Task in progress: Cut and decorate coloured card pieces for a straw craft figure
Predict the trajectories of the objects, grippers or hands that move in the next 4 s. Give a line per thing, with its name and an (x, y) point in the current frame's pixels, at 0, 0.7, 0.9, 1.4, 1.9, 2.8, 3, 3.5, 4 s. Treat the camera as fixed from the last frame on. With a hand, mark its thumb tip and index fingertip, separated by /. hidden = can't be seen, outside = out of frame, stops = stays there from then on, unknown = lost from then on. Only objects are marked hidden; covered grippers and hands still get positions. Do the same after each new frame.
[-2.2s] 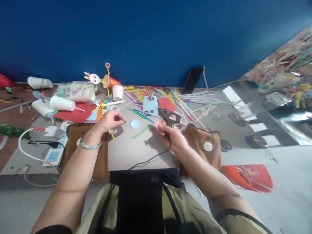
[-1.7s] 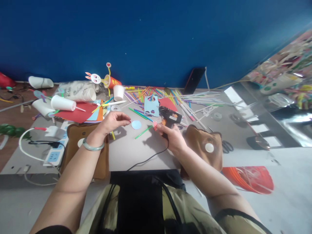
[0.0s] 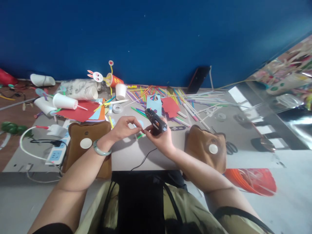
black hot glue gun: (156, 122) (155, 122) (155, 121) (165, 121) (168, 120) (168, 116) stops
tiny red card cut-out: (142, 130) (142, 131) (142, 131) (136, 121) stops
left hand: (142, 128)/(140, 128) (142, 126)/(137, 126) (142, 125)/(136, 125) (137, 120)/(132, 120) (137, 121)/(134, 119) stops
right hand: (143, 130)/(154, 123) (144, 130)/(153, 124) (144, 130)/(153, 125) (153, 129)/(160, 126) (160, 128)/(167, 124) (161, 124)/(165, 120) (161, 126)/(163, 121) (161, 126)/(166, 122) (165, 124)/(171, 118)

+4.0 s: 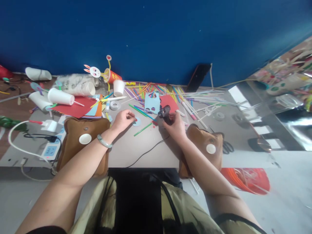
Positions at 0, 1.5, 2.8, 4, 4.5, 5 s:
left hand: (136, 119)/(134, 117) (136, 116)/(135, 115) (133, 123)/(130, 120) (133, 123)/(128, 122) (134, 124)/(128, 122) (133, 122)/(130, 121)
right hand: (163, 121)/(169, 116) (139, 118)/(140, 121) (138, 119)/(139, 121) stops

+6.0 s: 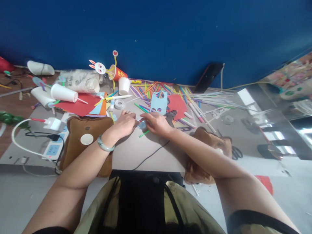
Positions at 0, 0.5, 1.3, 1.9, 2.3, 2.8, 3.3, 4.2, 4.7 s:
light blue card circle: (142, 125) (142, 125) (142, 125) (142, 125) (142, 125) (142, 125) (142, 123) (141, 119) (143, 117)
left hand: (138, 123)/(138, 126) (135, 123)/(138, 125) (136, 123)/(139, 125) (139, 120)/(139, 119) (138, 122)/(139, 120) (139, 123)/(140, 120) (141, 121)/(139, 120) (139, 116)/(138, 118) (143, 118)/(142, 117)
right hand: (147, 121)/(140, 117) (147, 124)/(139, 117) (168, 122)/(164, 123) (158, 123)/(156, 124) (147, 122)/(147, 119) (144, 120)/(144, 121) (145, 122)/(144, 118) (149, 113)/(149, 117) (151, 117)/(148, 102)

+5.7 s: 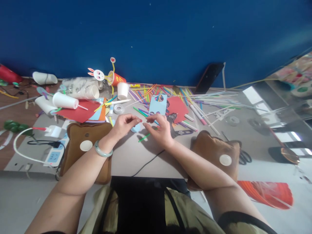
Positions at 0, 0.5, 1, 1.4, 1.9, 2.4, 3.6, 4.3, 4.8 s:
black hot glue gun: (172, 120) (172, 120) (172, 120) (172, 120) (172, 120) (172, 120) (103, 135) (65, 131) (70, 136)
red card sheet: (177, 108) (177, 108) (177, 108) (177, 108) (177, 108) (177, 108) (120, 119) (89, 120) (94, 127)
left hand: (141, 119)/(140, 122) (142, 122)/(141, 125) (139, 121)/(139, 123) (139, 123)/(139, 125) (138, 123)/(138, 125) (138, 118)/(137, 120) (89, 233)/(90, 228) outside unknown
right hand: (145, 122)/(146, 119) (144, 122)/(145, 125) (204, 105)/(191, 116) unknown

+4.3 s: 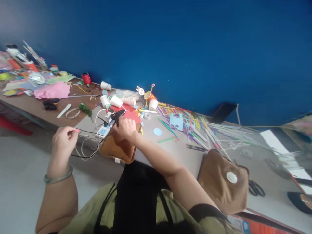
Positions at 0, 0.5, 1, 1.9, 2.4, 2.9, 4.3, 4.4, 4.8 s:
light blue card circle: (157, 131) (157, 131) (157, 131) (169, 107) (161, 142) (169, 150) (168, 145) stops
red card sheet: (131, 116) (135, 120) stops
right hand: (117, 124)/(120, 123) (114, 135)/(119, 133) (160, 148)/(157, 146) (171, 109)/(171, 110) (165, 141)/(165, 143) (172, 156)/(170, 155) (208, 140)/(206, 140) (217, 141)/(214, 140) (199, 135)/(197, 134)

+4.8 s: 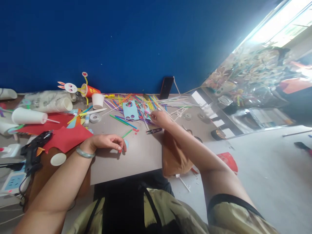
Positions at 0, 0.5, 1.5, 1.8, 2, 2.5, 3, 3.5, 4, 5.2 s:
light blue card with cut-out holes: (131, 110) (122, 110) (122, 111) (122, 111) (122, 111) (123, 111) (129, 91) (124, 102) (121, 111) (121, 111)
left hand: (122, 150)/(119, 152) (123, 150)/(123, 153) (122, 150)/(122, 152) (123, 150)/(121, 152) (123, 150)/(121, 152) (123, 150)/(121, 153) (122, 151)/(121, 151) (122, 150)/(122, 151) (122, 150)/(121, 151) (123, 127)/(124, 129)
right hand: (152, 117)/(151, 116) (130, 114)/(132, 113) (166, 111)/(165, 111) (180, 102)/(178, 100) (174, 104)/(172, 102) (130, 112)/(133, 108) (135, 94)/(139, 89) (131, 103)/(134, 99) (93, 121)/(90, 121) (129, 123)/(131, 124)

